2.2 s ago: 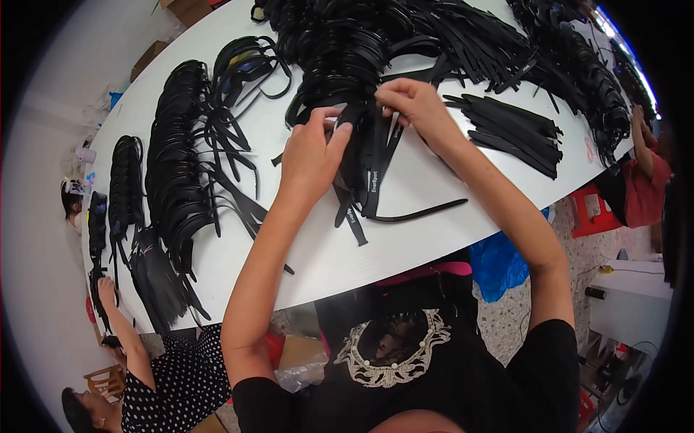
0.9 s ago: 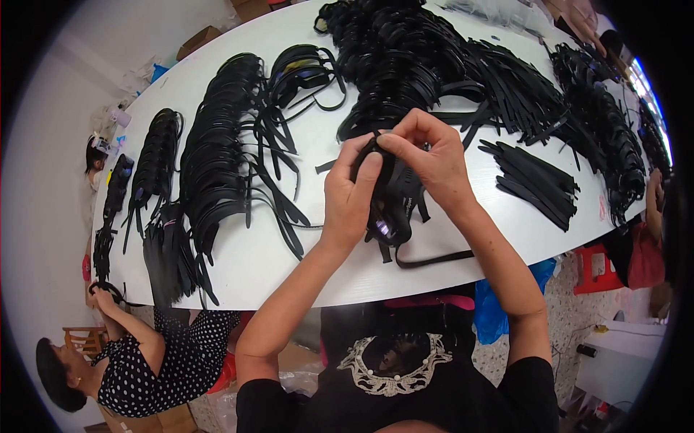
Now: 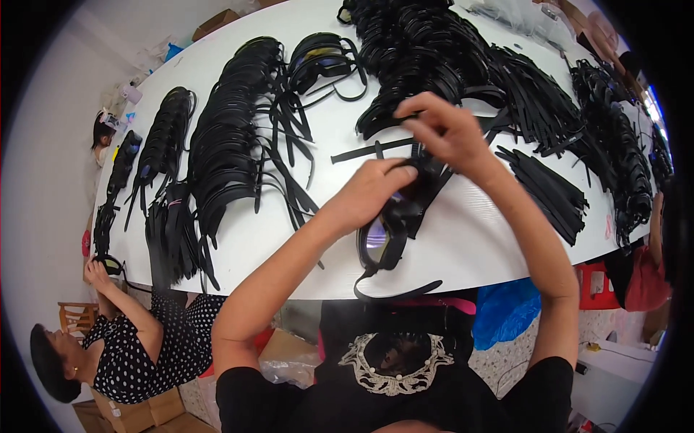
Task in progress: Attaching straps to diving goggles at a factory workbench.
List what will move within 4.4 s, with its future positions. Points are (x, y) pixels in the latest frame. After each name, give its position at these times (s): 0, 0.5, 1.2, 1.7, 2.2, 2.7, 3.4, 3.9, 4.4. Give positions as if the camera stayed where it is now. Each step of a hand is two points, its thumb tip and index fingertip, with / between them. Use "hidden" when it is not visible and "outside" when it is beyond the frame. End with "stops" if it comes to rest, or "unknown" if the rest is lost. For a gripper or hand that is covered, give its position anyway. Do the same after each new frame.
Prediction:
black diving goggles with mirrored lens: (388, 220) (333, 70) (322, 70) (316, 49) stops
black diving goggles with mirrored lens: hidden hidden hidden (335, 128) (335, 128) (348, 134) (349, 84) (316, 130) (329, 149)
small stack of diving goggles: (322, 58) (322, 58) (319, 48) (315, 38) stops
left hand: (410, 173)/(424, 183) (349, 84)/(353, 77) (293, 93)/(286, 55) (283, 59)/(291, 48) (317, 79)/(325, 79) (337, 110)/(342, 109) (346, 117)/(327, 73) (265, 114)/(286, 89) (293, 121)/(309, 99)
right hand: (419, 118)/(411, 102) (432, 180)/(422, 155) (336, 109)/(325, 96) (304, 85)/(309, 74) (355, 87)/(353, 77) (347, 109)/(354, 117) (362, 83)/(347, 96) (402, 223)/(393, 214) (407, 232)/(398, 225)

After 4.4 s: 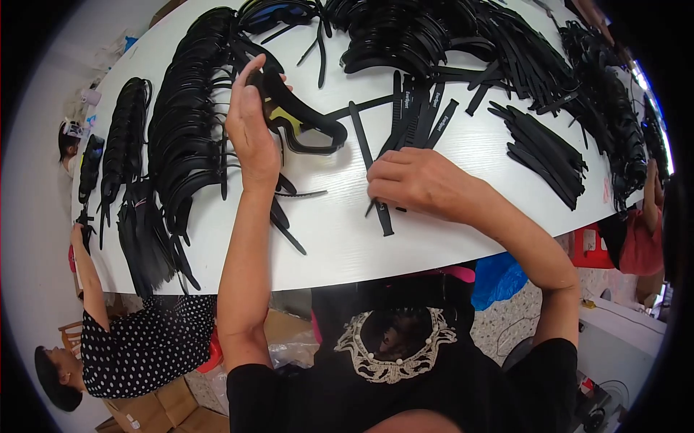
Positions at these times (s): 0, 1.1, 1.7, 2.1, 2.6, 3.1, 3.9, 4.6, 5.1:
black diving goggles with mirrored lens: (295, 114) (344, 131) (348, 132) (344, 128) (348, 126) (350, 129) (352, 166) (358, 242) (361, 161)
black rubber strap: (388, 157) (449, 110) (435, 109) (366, 105) (363, 95) (363, 149) (383, 172) (452, 168) (469, 168)
left hand: (246, 86)/(264, 59) (335, 111)/(338, 74) (341, 113)/(341, 76) (345, 112)/(336, 73) (335, 104)/(329, 70) (324, 112)/(322, 68) (360, 114)/(380, 116) (414, 203)/(420, 224) (376, 186)/(399, 150)
right hand: (392, 199)/(381, 192) (481, 35)/(456, 24) (434, 55)/(431, 61) (341, 95)/(353, 91) (366, 71)/(340, 67) (336, 94)/(333, 91) (379, 108)/(383, 111) (462, 121)/(455, 117) (529, 154)/(531, 145)

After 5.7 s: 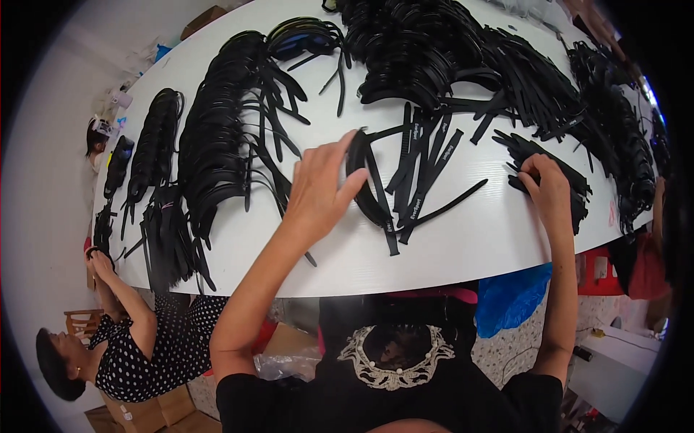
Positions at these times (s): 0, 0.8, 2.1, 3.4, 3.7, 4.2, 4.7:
black diving goggles with mirrored lens: (365, 184) (376, 202) (373, 232) (308, 57) stops
black diving goggles with mirrored lens: hidden hidden hidden (421, 94) (422, 103) (396, 96) (320, 151)
black rubber strap: (447, 206) (432, 223) (401, 286) hidden hidden hidden hidden
black rubber strap: (523, 173) (397, 186) (441, 187) hidden hidden hidden hidden
black rubber strap: hidden hidden hidden (382, 200) (382, 200) (381, 202) (406, 153)
left hand: (363, 174)/(348, 135) (355, 183)/(362, 141) (398, 189)/(410, 190) (409, 105)/(427, 84) (412, 103)/(422, 91) (399, 101)/(405, 82) (303, 118)/(314, 96)
right hand: (525, 173)/(530, 168) (388, 153)/(393, 164) (417, 110)/(417, 84) (435, 110)/(442, 100) (434, 117)/(441, 103) (361, 162)/(375, 148) (389, 106)/(386, 117)

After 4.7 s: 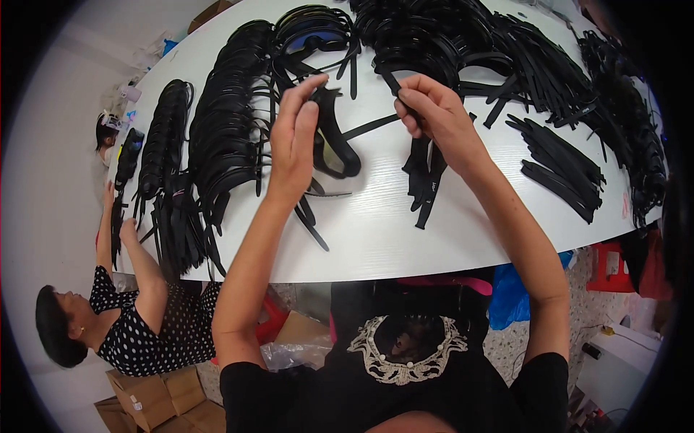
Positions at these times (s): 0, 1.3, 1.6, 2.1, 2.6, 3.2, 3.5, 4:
black diving goggles with mirrored lens: (331, 135) (392, 175) (370, 203) (402, 232) (391, 160) (375, 164) (370, 176) (382, 182)
black rubber strap: (418, 135) (415, 160) (416, 177) (523, 105) (455, 211) (443, 232) (438, 233) (436, 239)
black rubber strap: hidden hidden hidden hidden hidden (425, 141) (407, 154) (408, 177)
left hand: (313, 102)/(325, 81) (369, 135)/(372, 111) (362, 140)/(381, 149) (415, 213)/(429, 197) (378, 187)/(393, 154) (373, 136)/(376, 114) (348, 155)/(356, 123) (347, 159)/(361, 124)
right hand: (400, 90)/(398, 101) (379, 114)/(386, 124) (376, 137)/(385, 141) (565, 62)/(556, 74) (546, 151)/(547, 144) (430, 112)/(428, 104) (382, 123)/(387, 136) (379, 138)/(377, 152)

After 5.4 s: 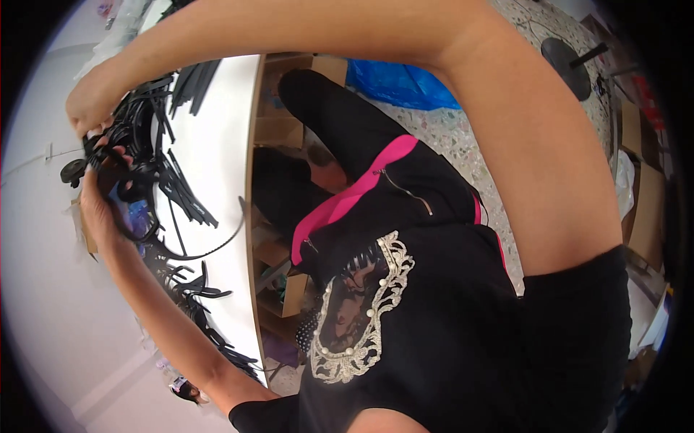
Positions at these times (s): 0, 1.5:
black diving goggles with mirrored lens: (125, 195) (157, 250)
black rubber strap: (211, 249) (213, 295)
black rubber strap: (100, 146) (151, 158)
left hand: (89, 170)/(103, 152) (151, 221)/(151, 212)
right hand: (84, 156)/(93, 148) (145, 95)/(169, 80)

